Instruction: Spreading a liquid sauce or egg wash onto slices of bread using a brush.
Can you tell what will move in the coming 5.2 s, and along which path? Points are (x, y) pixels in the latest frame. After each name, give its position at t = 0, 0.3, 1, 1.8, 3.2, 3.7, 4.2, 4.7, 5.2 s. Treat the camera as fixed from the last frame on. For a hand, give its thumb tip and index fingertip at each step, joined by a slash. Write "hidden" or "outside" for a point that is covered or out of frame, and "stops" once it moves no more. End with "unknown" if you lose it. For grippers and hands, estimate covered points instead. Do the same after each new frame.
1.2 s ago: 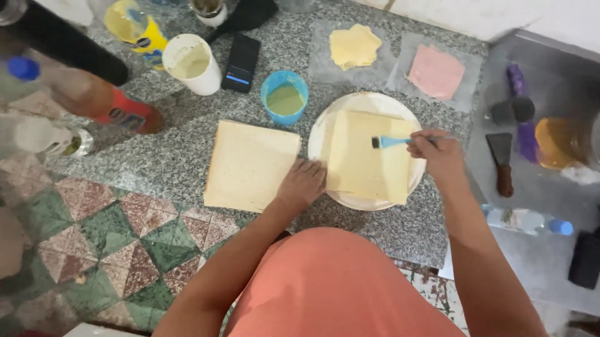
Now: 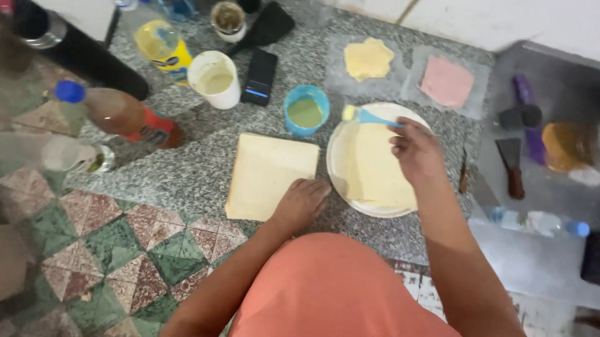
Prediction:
light blue basting brush: (380, 121) (427, 148) (388, 175) (391, 186) (417, 200) (448, 157) (408, 151) (426, 142) (447, 158)
left hand: (325, 203)/(329, 189) (341, 207)/(344, 177) (343, 199)/(343, 177) stops
right hand: (408, 128)/(399, 121) (437, 153)/(442, 152) (405, 187)/(395, 176) (402, 197)/(388, 188) (434, 219)/(423, 207) (461, 154)/(464, 154) (421, 146)/(420, 143) (442, 142)/(441, 139) (458, 164)/(458, 157)

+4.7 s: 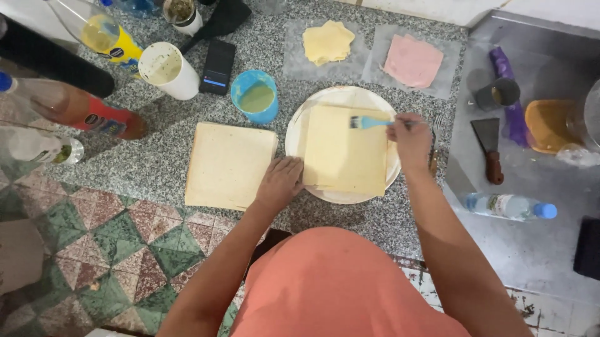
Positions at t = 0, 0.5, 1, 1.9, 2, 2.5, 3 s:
light blue basting brush: (382, 123) (401, 139) (385, 158) (319, 129) (289, 113) (268, 102) (257, 95)
left hand: (302, 186)/(302, 163) (303, 185)/(303, 162) (304, 186)/(303, 163) (284, 189)/(283, 167) (274, 189)/(273, 168) (237, 178)/(239, 158) (232, 169)/(237, 151)
right hand: (398, 122)/(397, 119) (412, 145)/(413, 137) (394, 161)/(390, 156) (335, 133)/(332, 126) (302, 117)/(300, 110) (272, 102)/(273, 94) (248, 110)/(261, 93)

